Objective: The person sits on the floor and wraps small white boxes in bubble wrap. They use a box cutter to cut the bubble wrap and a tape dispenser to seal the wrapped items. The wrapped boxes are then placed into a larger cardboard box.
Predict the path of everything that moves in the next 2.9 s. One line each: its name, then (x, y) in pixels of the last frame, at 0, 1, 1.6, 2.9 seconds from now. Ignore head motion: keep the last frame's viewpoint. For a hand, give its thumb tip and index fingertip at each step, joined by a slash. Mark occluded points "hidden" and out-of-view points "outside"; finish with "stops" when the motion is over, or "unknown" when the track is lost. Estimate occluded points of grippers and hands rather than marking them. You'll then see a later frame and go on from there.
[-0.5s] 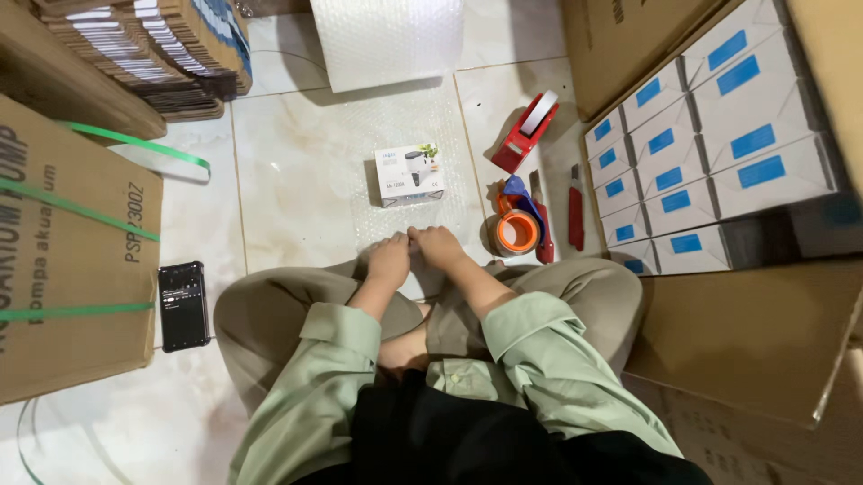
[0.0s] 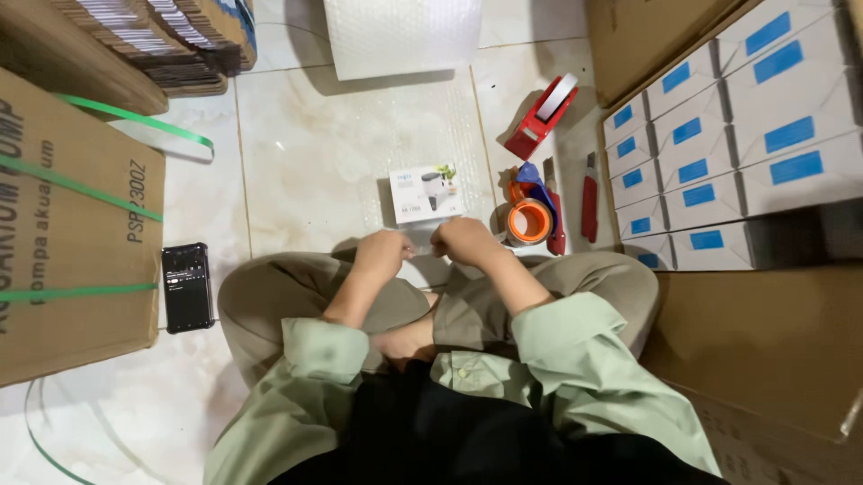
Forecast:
small white product box: (426, 197) (421, 184) (418, 177) (424, 191)
clear bubble wrap sheet: (421, 182) (421, 172) (420, 176) (417, 159)
left hand: (410, 252)/(410, 250) (431, 276)/(433, 278) (431, 284)/(431, 284) (414, 173)/(412, 175)
right hand: (438, 249)/(440, 250) (425, 207)/(397, 168) (433, 201)/(398, 157) (442, 170)/(439, 169)

